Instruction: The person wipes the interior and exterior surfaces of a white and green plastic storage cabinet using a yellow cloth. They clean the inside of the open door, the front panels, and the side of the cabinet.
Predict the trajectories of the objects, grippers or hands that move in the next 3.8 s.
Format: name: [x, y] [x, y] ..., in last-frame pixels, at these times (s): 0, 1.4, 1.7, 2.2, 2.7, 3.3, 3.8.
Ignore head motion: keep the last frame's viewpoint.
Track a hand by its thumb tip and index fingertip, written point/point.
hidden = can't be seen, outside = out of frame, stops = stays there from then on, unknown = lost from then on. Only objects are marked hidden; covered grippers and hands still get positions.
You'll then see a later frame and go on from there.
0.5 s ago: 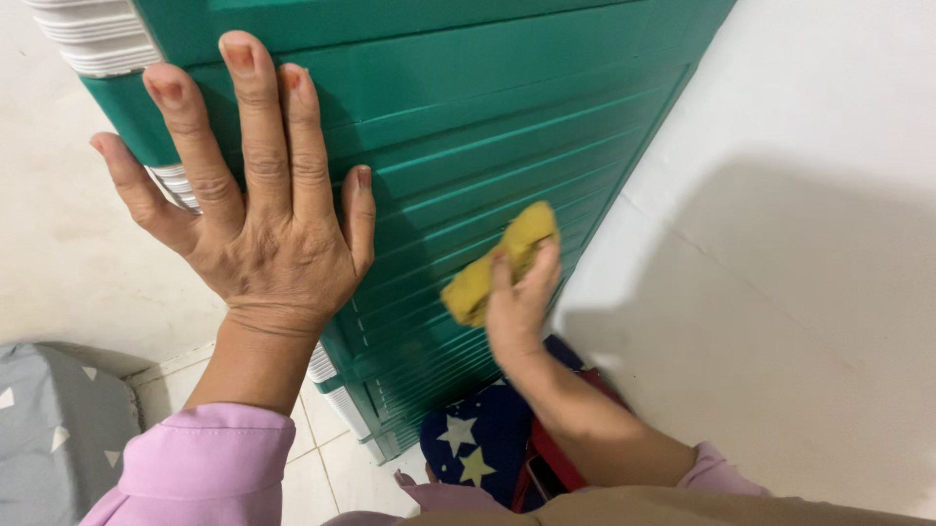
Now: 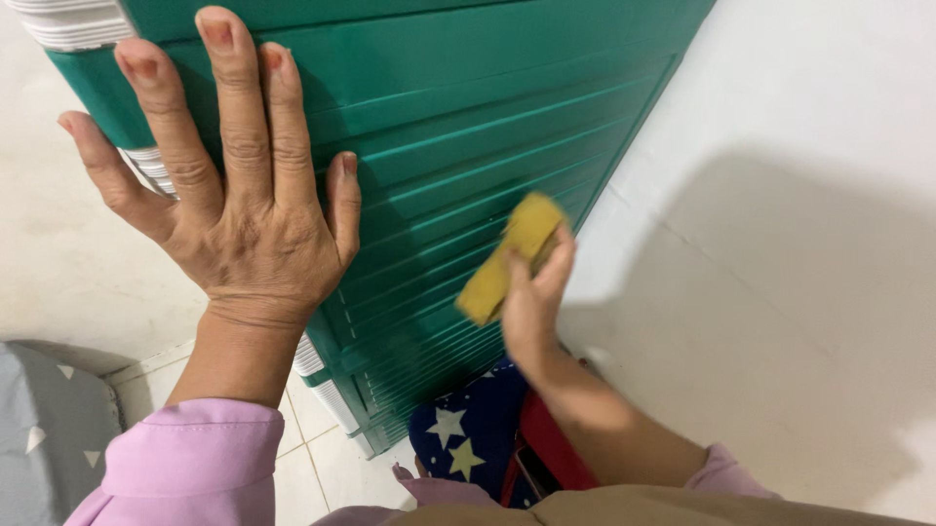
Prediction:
yellow cloth: [510, 257] [519, 249] [462, 306] [567, 229] [447, 307] [554, 239] [476, 290]
right hand: [513, 247]/[551, 218] [520, 239]/[544, 220] [461, 299]/[481, 264] [566, 220]/[600, 194] [438, 309]/[464, 276] [546, 236]/[589, 210] [468, 301]/[502, 262]

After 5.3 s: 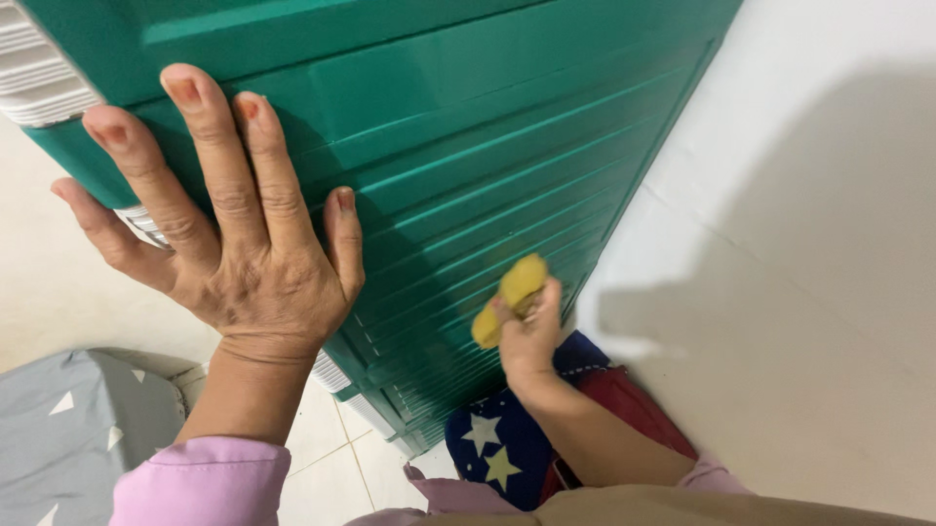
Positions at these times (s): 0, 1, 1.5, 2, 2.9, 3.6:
yellow cloth: [509, 298] [404, 336] [507, 264] [401, 324] [425, 237] [428, 229]
left hand: [324, 202]/[251, 111] [290, 230]/[278, 140] [231, 259]/[267, 216] [201, 259]/[237, 220] [228, 278]/[228, 227] [267, 348]/[230, 246]
right hand: [494, 298]/[522, 274] [392, 340]/[424, 296] [504, 261]/[544, 227] [394, 334]/[432, 291] [421, 238]/[479, 196] [422, 237]/[485, 192]

